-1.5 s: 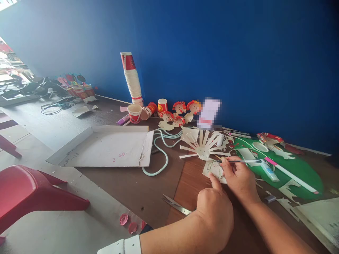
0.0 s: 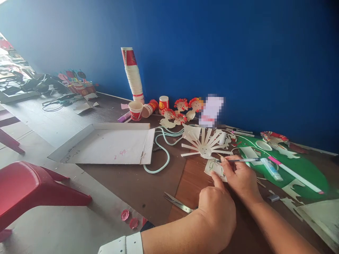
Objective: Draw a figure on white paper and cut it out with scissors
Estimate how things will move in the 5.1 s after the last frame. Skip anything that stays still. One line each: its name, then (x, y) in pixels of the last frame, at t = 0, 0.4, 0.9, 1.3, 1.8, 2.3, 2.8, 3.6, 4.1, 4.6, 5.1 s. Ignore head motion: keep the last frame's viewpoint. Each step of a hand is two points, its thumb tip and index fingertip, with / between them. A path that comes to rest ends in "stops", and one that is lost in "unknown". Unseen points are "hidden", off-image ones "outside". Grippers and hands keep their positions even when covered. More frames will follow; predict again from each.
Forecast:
thin clear pen: (241, 160) (240, 161) (238, 162) (238, 162) (237, 163) (249, 163) (254, 163) (257, 163) (268, 162) (264, 163) (257, 163)
left hand: (224, 205)/(221, 186) (226, 204)/(221, 185) (226, 205)/(221, 187) (226, 205)/(221, 186) (225, 203)/(221, 186) (226, 205)/(221, 186) (225, 207)/(220, 187) (220, 199)/(217, 182) (225, 197)/(218, 183) (221, 202)/(219, 193) (233, 198)/(217, 180)
right hand: (222, 159)/(223, 161) (221, 159)/(223, 161) (219, 161)/(221, 161) (219, 162)/(221, 162) (219, 162)/(221, 163) (227, 158)/(228, 159) (232, 156)/(232, 157) (239, 157)/(237, 158) (251, 155)/(245, 158) (246, 156)/(242, 159) (238, 158)/(235, 160)

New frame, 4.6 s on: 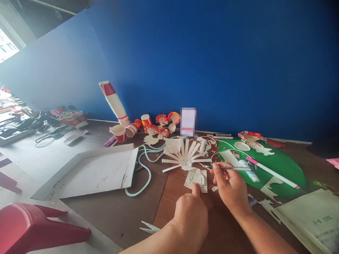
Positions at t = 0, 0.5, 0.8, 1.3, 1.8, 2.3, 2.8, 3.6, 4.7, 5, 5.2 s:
thin clear pen: (230, 168) (224, 168) (217, 169) (211, 168) (211, 168) (212, 168) (212, 169) (222, 171) hidden hidden hidden
left hand: (202, 216)/(203, 205) (213, 209)/(200, 192) (213, 211)/(201, 188) (210, 211)/(202, 193) (212, 212)/(203, 190) (209, 209)/(201, 185) (210, 210)/(202, 188) (201, 192)/(199, 194) (193, 185)/(197, 183) (185, 179)/(187, 179) (185, 183)/(187, 183)
right hand: (214, 164)/(214, 166) (209, 167)/(210, 168) (203, 169)/(204, 170) (199, 170)/(201, 170) (200, 169)/(201, 169) (200, 169)/(202, 169) (201, 168)/(202, 168) (205, 169)/(207, 168) (232, 169)/(225, 161) (210, 179)/(208, 172) (207, 181)/(205, 168)

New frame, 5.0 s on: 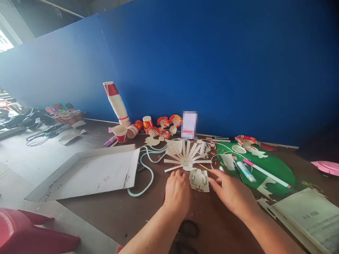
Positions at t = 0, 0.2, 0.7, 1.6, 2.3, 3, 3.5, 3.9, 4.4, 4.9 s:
square of white paper: (199, 181) (199, 180) (206, 170) (201, 169) (190, 153) (193, 142) (194, 145) (192, 139) (197, 136) (192, 137)
black-handled scissors: (185, 234) (185, 234) (185, 234) (185, 234) (185, 234) (188, 222) (200, 189) (207, 168) (215, 146) (210, 151)
left hand: (188, 179)/(189, 179) (187, 183)/(189, 183) (188, 182)/(191, 182) (206, 177)/(203, 172) (193, 156)/(190, 152) (195, 143)/(194, 142) (196, 144)/(195, 142) (194, 140)/(192, 140) (197, 137)/(197, 135) (194, 138)/(192, 135)
right hand: (211, 179)/(209, 173) (209, 181)/(206, 169) (217, 174)/(215, 163) (212, 171)/(210, 164) (248, 149)/(245, 147) (203, 210)/(203, 215) unknown

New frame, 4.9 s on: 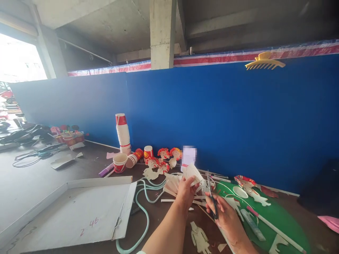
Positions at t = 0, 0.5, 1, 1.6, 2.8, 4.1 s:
square of white paper: (192, 175) (184, 178) (187, 179) (190, 179) (191, 180) (192, 182)
black-handled scissors: (211, 197) (203, 207) (202, 209) (201, 208) (200, 209) (210, 201)
left hand: (194, 176)/(192, 172) (187, 179)/(185, 177) (190, 181)/(189, 178) (192, 182)/(191, 179) stops
right hand: (208, 198)/(205, 195) (198, 208)/(195, 203) (198, 209)/(195, 206) (198, 210)/(195, 206) (198, 210)/(196, 205) (209, 209)/(212, 201)

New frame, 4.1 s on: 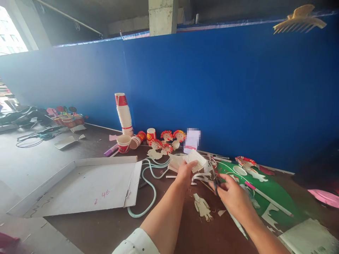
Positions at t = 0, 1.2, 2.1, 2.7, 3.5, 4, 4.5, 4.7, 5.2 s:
square of white paper: (197, 161) (202, 163) (202, 164) (202, 164) (202, 164) (203, 164) (202, 164) stops
black-handled scissors: (214, 176) (206, 212) stops
left hand: (199, 161)/(196, 158) (205, 165)/(204, 161) (204, 164)/(203, 161) (203, 164)/(202, 161) (204, 164)/(202, 163) (204, 164)/(203, 162) (204, 164)/(203, 162) (204, 164)/(203, 161) (203, 162)/(200, 160)
right hand: (212, 183)/(215, 177) (207, 167)/(206, 166) (205, 173)/(208, 173) (205, 173)/(207, 174) (203, 173)/(203, 178) (209, 170)/(209, 172) (209, 171)/(209, 174) (211, 170)/(210, 173) (225, 219)/(213, 211)

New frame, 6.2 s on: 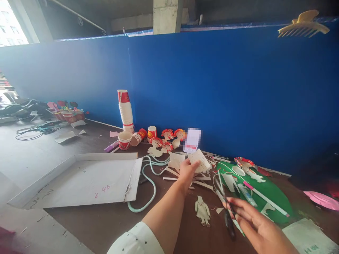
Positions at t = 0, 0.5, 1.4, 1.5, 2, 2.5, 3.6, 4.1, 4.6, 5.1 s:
square of white paper: (200, 161) (197, 158) (192, 154) (192, 154) (194, 155) (199, 157) stops
black-handled scissors: (226, 205) (219, 173) (212, 176) (213, 175) (210, 179) stops
left hand: (202, 160)/(200, 158) (202, 162)/(199, 155) (195, 157)/(194, 154) (195, 157)/(193, 154) (196, 157)/(195, 156) (201, 160)/(199, 159) (203, 161)/(201, 158) stops
right hand: (234, 213)/(228, 199) (222, 172)/(217, 168) (215, 181)/(211, 174) (215, 180)/(211, 174) (205, 182)/(203, 177) stops

